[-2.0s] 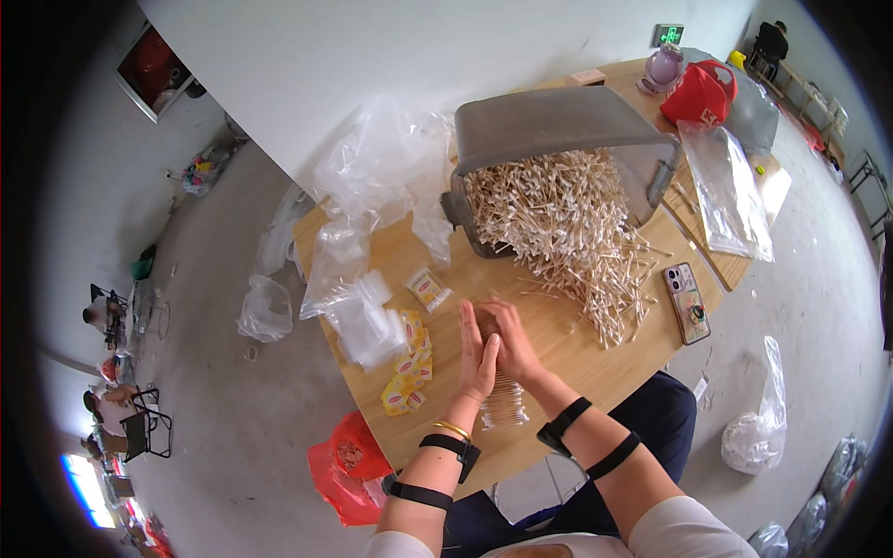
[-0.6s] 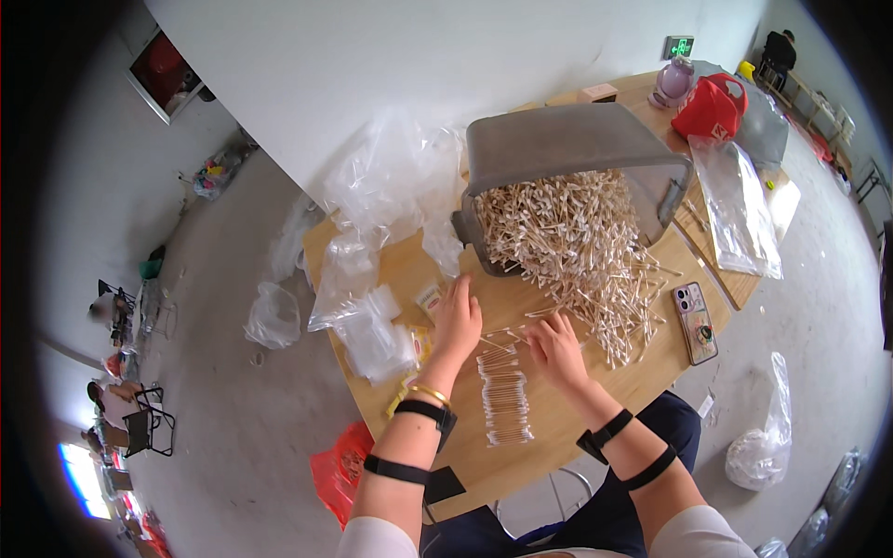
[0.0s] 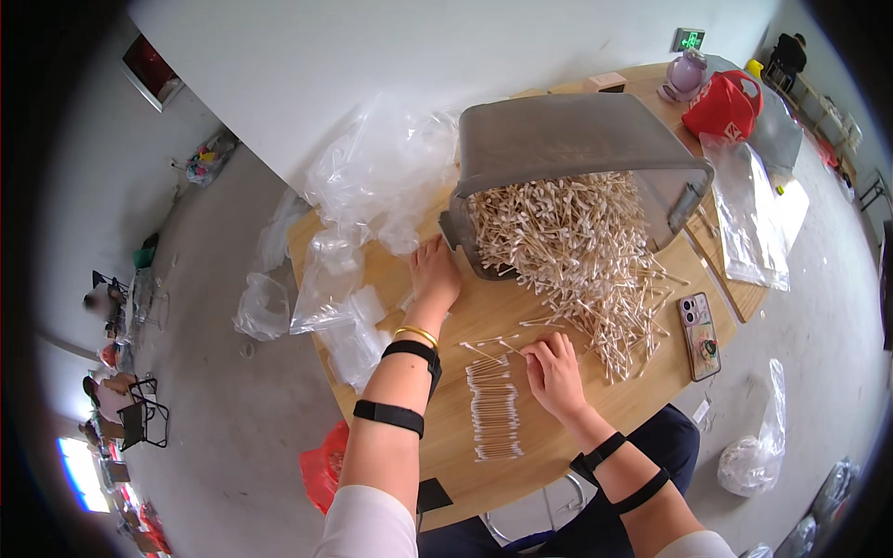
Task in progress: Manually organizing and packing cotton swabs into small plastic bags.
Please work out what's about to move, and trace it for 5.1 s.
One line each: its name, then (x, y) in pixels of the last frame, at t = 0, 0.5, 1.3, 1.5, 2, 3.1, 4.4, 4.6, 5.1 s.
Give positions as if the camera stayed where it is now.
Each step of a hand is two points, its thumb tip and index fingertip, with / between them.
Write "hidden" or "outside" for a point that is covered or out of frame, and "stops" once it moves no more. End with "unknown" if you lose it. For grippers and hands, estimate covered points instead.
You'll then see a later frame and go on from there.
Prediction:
left hand: (446, 261)/(444, 240) (455, 274)/(456, 248) (474, 338)/(478, 335) (470, 351)/(475, 345) (472, 354)/(469, 351) (483, 350)/(484, 343) (522, 417)/(495, 369) unknown

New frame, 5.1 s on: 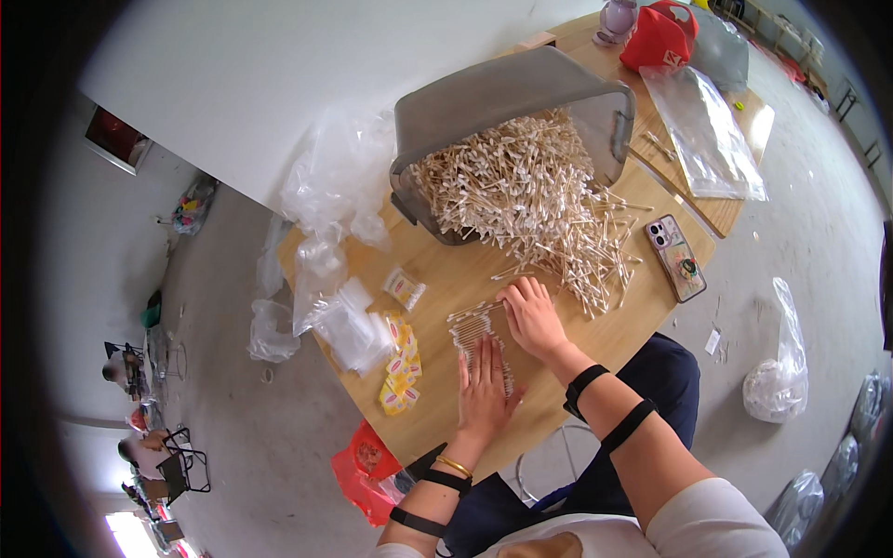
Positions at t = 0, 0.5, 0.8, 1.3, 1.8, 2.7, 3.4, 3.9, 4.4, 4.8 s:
right hand: (510, 305)/(505, 298) (513, 300)/(508, 294) (490, 294)/(485, 286) (505, 290)/(499, 275) (482, 296)/(484, 294) (503, 288)/(502, 282) (493, 298)/(495, 296) (497, 295)/(497, 294) (486, 296)/(487, 296) (487, 296)/(480, 292)

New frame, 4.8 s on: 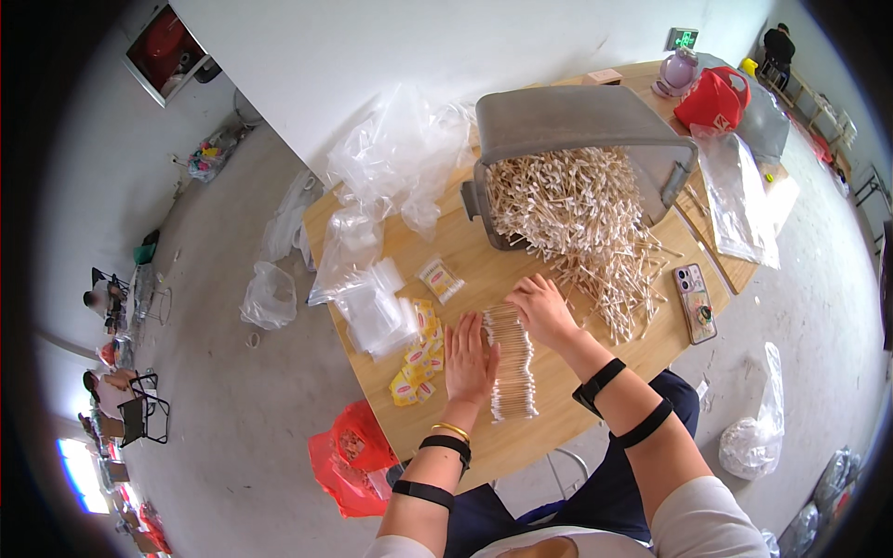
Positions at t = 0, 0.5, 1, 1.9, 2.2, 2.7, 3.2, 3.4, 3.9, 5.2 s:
left hand: (497, 345)/(477, 314) (500, 412)/(483, 377) (536, 405)/(507, 366) (524, 427)/(501, 393) stops
right hand: (517, 304)/(511, 299) (558, 379)/(548, 373) (560, 397)/(552, 379) (525, 399)/(514, 379) (525, 399)/(514, 384) (533, 402)/(521, 389) (526, 436)/(528, 395) (518, 434)/(522, 393) (515, 430)/(518, 388) (508, 431)/(521, 387)

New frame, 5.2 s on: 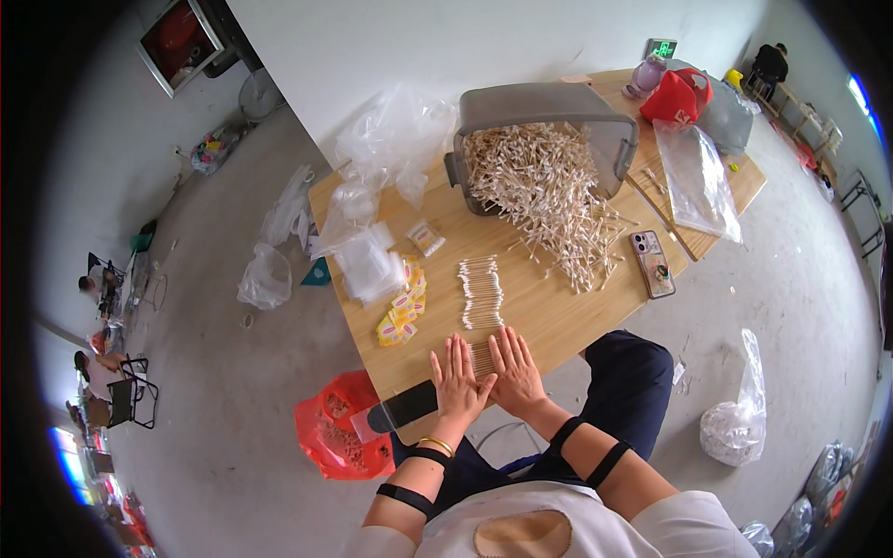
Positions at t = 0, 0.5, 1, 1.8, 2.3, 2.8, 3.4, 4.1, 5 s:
bunch of aligned cotton swabs: (483, 360) (485, 362) (483, 360) (459, 368) (443, 373) (443, 377) (427, 390) (408, 404) (400, 410)
yellow label card: hidden hidden (388, 333) (382, 334) (384, 338) (430, 373) (418, 387) (403, 404) (395, 410)
small clear plastic bag: (368, 423) (368, 423) (368, 423) (368, 423) (368, 423) (368, 423) (379, 417) (391, 411) (386, 419)

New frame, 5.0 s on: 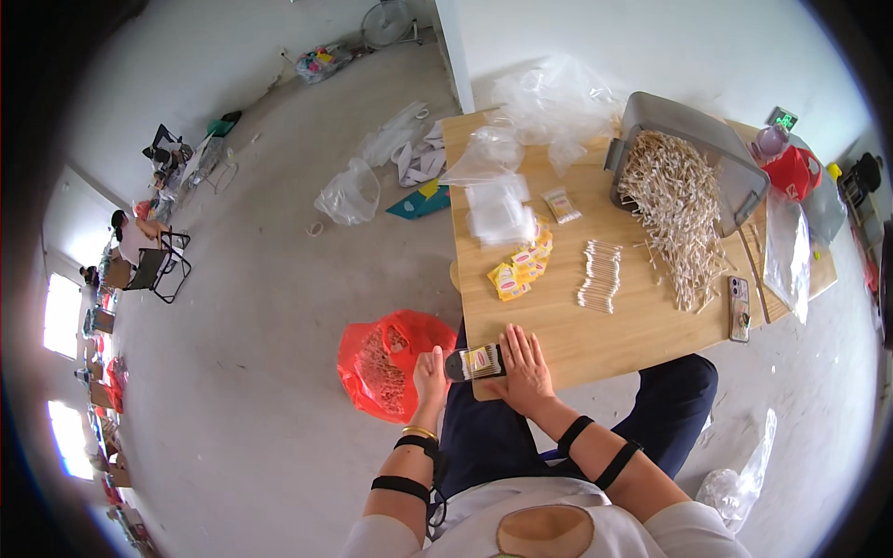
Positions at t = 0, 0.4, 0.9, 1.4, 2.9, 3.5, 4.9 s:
bunch of aligned cotton swabs: (597, 293) (597, 293) (597, 293) (596, 294) (593, 310) stops
left hand: (435, 347)/(433, 358) (442, 345)/(444, 359) (490, 347)/(475, 326) (583, 346)/(578, 312) (592, 342)/(587, 296) (587, 332)/(567, 289) (600, 305)/(592, 279)
right hand: (485, 383)/(504, 333) (468, 385)/(490, 337) (605, 312)/(609, 288) (607, 298)/(604, 282) (613, 327)/(615, 301) (584, 340)/(607, 303) unknown

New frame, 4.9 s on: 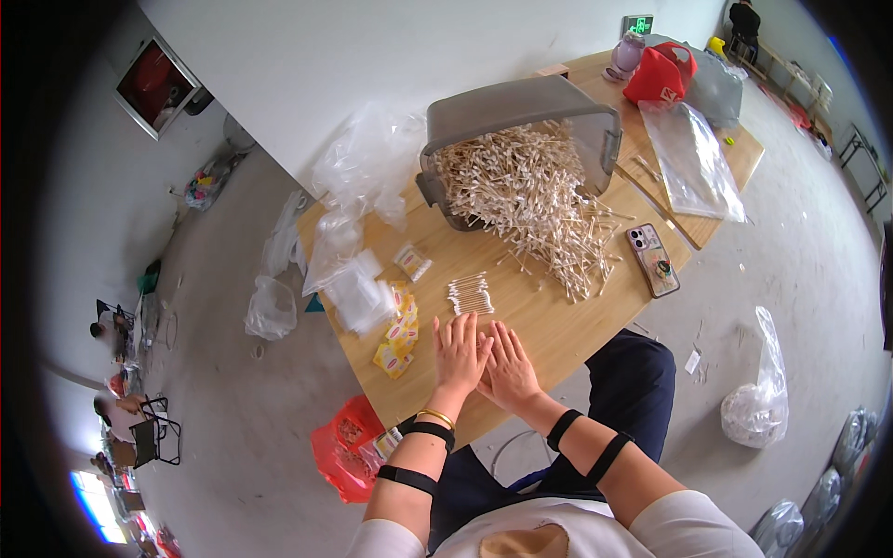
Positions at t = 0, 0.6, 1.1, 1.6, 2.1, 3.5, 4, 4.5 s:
bunch of aligned cotton swabs: (479, 349) (479, 351) (478, 351) (475, 357) (476, 355) (405, 437) (395, 443) (390, 447)
small clear plastic bag: (380, 449) (380, 449) (380, 449) (380, 449) (380, 449) (401, 440) (391, 446) (381, 453)
left hand: (491, 338)/(474, 315) (490, 342)/(475, 325) (486, 357)/(473, 340) (485, 373)/(452, 342) (466, 375)/(436, 346) (377, 422)/(395, 434) (376, 429)/(392, 436) (354, 445)/(356, 440)

